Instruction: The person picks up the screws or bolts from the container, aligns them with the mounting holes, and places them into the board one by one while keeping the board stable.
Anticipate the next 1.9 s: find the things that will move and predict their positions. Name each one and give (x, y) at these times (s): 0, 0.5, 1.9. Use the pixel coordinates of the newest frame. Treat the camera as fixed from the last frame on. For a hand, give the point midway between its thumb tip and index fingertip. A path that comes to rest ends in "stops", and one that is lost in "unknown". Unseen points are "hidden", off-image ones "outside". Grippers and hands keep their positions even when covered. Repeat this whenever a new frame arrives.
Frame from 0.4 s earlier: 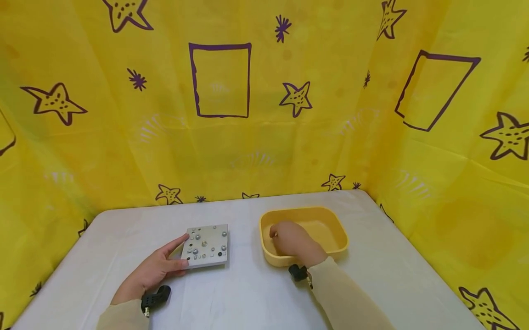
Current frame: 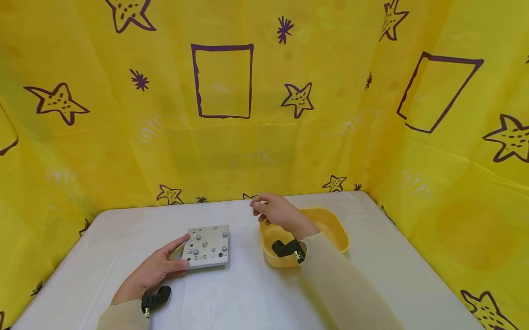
small silver screw: (252, 204) (209, 221) hidden
right hand: (248, 208) (201, 218) (194, 225)

